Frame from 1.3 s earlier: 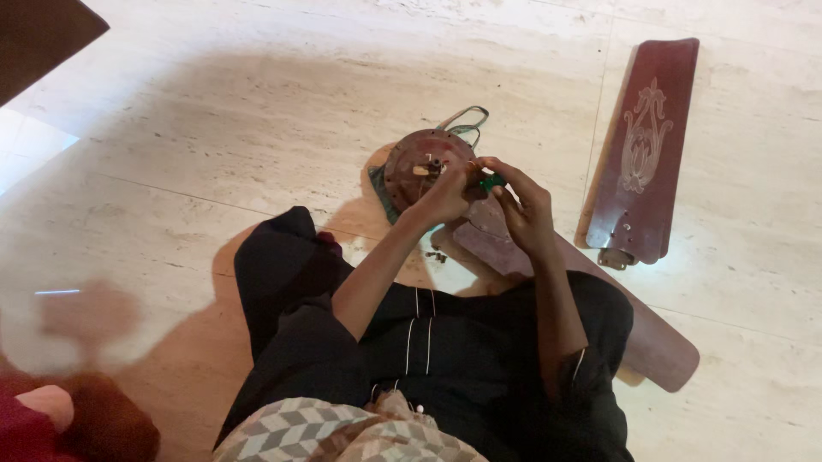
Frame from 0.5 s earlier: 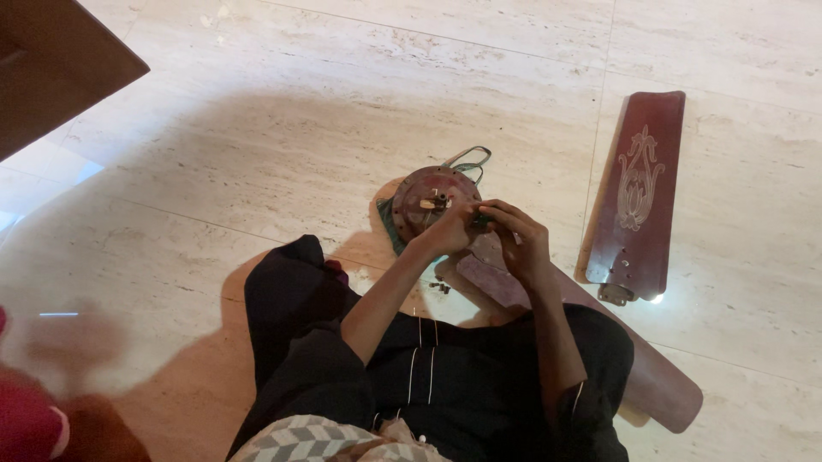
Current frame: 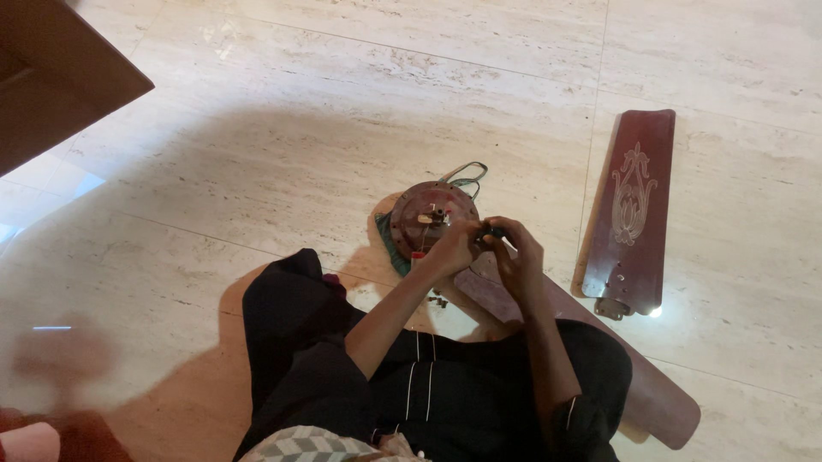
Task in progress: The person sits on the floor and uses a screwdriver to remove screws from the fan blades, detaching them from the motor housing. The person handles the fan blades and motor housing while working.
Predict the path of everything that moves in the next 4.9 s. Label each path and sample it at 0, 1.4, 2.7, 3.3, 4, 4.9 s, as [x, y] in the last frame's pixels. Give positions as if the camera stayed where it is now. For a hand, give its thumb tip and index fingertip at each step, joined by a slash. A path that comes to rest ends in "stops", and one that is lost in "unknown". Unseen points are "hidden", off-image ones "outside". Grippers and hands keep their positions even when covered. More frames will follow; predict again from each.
green-handled screwdriver: [485, 235] [498, 239] [487, 229] [473, 227] [485, 232] [655, 251]
left hand: [491, 243]/[494, 236] [454, 297]/[466, 251] [474, 245]/[482, 231] [458, 278]/[467, 247] [462, 278]/[466, 244] [406, 276]/[406, 250]
right hand: [487, 238]/[492, 222] [498, 242]/[510, 229] [482, 234]/[491, 210] [477, 235]/[469, 213] [482, 237]/[484, 220] [638, 233]/[648, 217]

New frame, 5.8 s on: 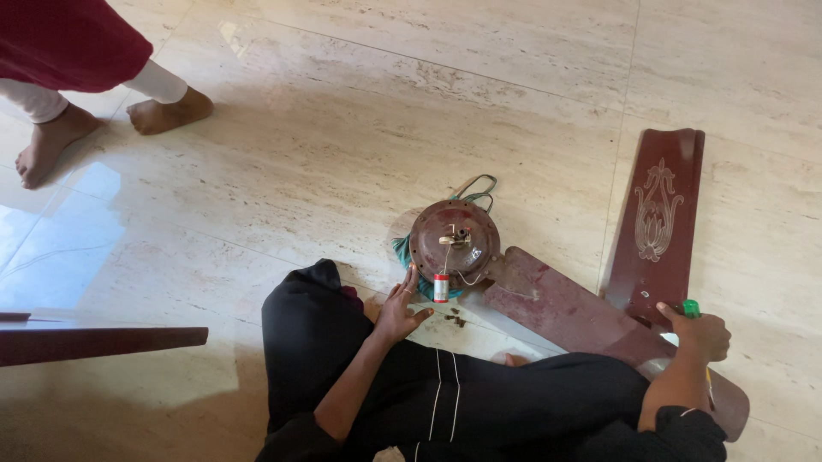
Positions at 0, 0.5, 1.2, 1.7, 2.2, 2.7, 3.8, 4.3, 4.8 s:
green-handled screwdriver: [699, 336] [668, 310] [637, 290] [626, 291] [631, 272] [651, 270] [494, 259] [496, 265] [494, 266]
maroon fan blade: [658, 222] [658, 222] [658, 222] [650, 217] [653, 219] [578, 178] [331, 242] [310, 246] [309, 249]
maroon fan blade: [606, 334] [606, 334] [606, 334] [606, 334] [606, 334] [606, 334] [614, 342] [557, 353] [556, 340]
left hand: [432, 313]/[412, 264] [427, 316]/[407, 267] [424, 319]/[404, 272] [425, 321]/[407, 273] [426, 322]/[407, 275] [423, 319]/[411, 278] [374, 281]/[361, 264] [373, 272]/[353, 259] [376, 274]/[363, 270]
right hand: [654, 300]/[692, 330] [637, 275]/[662, 293] [591, 277]/[666, 282] [579, 288]/[630, 283] [615, 261]/[630, 262] [654, 243]/[653, 251] [460, 247]/[461, 231] [460, 244]/[473, 238] [456, 242]/[470, 228]

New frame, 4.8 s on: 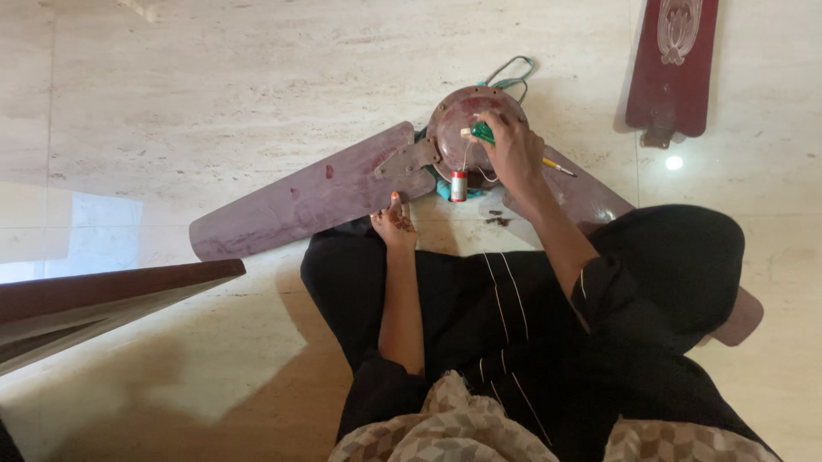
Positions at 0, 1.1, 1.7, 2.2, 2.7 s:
green-handled screwdriver: [519, 150] [523, 229] [519, 229] [497, 195] [468, 149]
right hand: [470, 136]/[481, 115] [498, 223]/[497, 220] [496, 221]/[497, 220] [474, 193]/[490, 188] [444, 143]/[440, 138]

